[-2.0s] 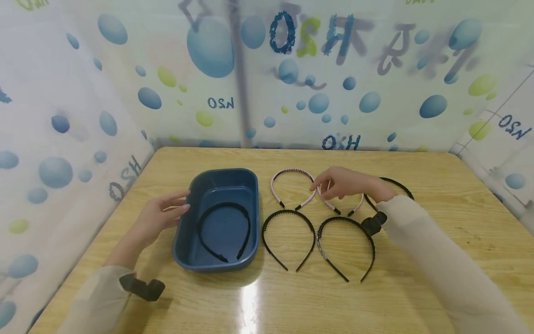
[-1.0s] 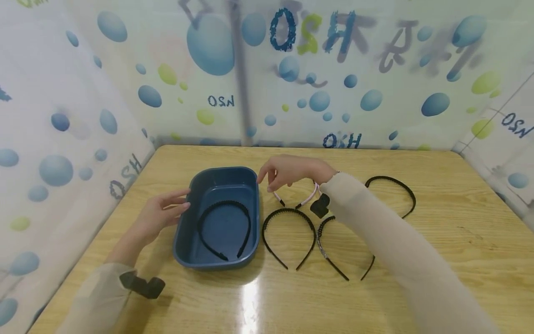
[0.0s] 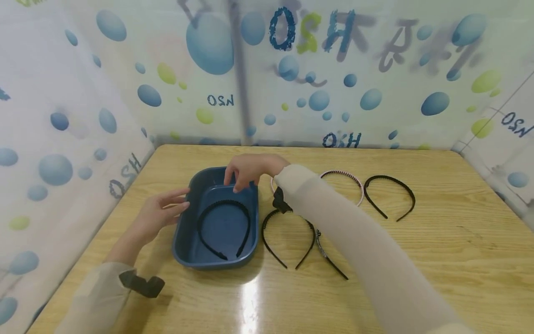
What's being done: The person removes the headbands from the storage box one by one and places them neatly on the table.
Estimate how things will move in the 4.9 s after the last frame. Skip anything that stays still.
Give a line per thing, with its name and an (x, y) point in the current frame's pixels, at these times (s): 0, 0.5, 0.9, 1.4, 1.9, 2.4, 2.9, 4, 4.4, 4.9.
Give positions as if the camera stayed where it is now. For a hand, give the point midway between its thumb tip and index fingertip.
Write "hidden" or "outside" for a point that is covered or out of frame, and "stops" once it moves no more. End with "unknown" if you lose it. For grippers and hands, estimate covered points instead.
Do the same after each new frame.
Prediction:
thick black toothed headband: (224, 227) (224, 227) (224, 227) (224, 227) (224, 227) (224, 227) (224, 227) (225, 219) (225, 215) (228, 206)
right hand: (224, 188) (216, 190) (214, 188) (211, 191) (213, 197) (217, 200) (218, 201) (219, 191) (218, 184) (222, 174)

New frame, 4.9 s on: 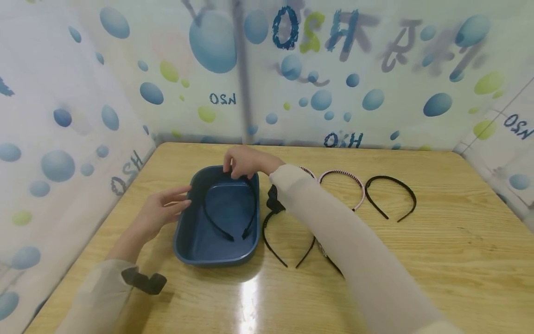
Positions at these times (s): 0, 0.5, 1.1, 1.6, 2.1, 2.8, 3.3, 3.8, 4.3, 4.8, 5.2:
thick black toothed headband: (229, 204) (232, 185) (247, 174) (265, 179) (291, 184) (339, 192) (368, 202) (391, 214) (407, 231) (412, 247) (412, 253)
right hand: (224, 172) (230, 155) (247, 144) (265, 148) (292, 153) (338, 162) (367, 171) (390, 185) (403, 199) (407, 215) (406, 220)

